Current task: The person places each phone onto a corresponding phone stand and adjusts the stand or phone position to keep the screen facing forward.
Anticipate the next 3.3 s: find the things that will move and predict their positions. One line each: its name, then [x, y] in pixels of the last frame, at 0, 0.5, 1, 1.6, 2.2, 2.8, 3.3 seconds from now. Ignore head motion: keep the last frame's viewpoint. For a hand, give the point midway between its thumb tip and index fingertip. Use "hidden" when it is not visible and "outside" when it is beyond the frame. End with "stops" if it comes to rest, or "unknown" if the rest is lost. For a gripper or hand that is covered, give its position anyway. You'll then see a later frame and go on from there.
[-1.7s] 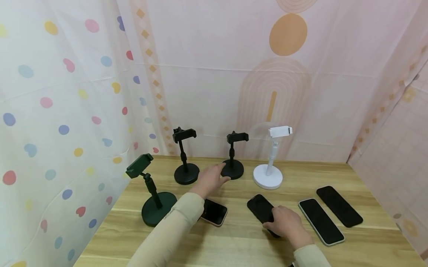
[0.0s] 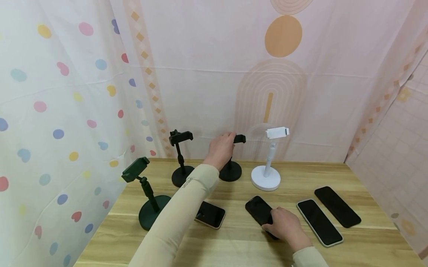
black phone stand: [231, 158] [231, 159] [231, 164] [230, 172] stops
left hand: [226, 141] [223, 142] [222, 145] [219, 153] stops

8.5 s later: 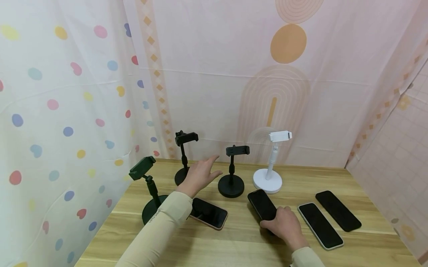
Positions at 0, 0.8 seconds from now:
black smartphone: [264, 208] [266, 189]
right hand: [260, 220] [256, 202]

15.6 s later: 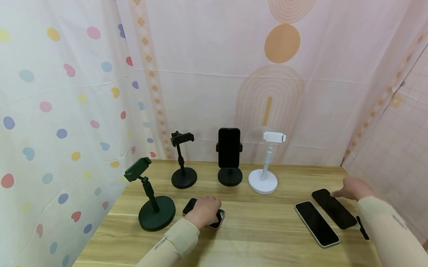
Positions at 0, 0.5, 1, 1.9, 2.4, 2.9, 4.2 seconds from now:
black smartphone: [334, 208] [334, 208] [334, 208] [334, 209] [334, 209] [333, 209] [329, 200]

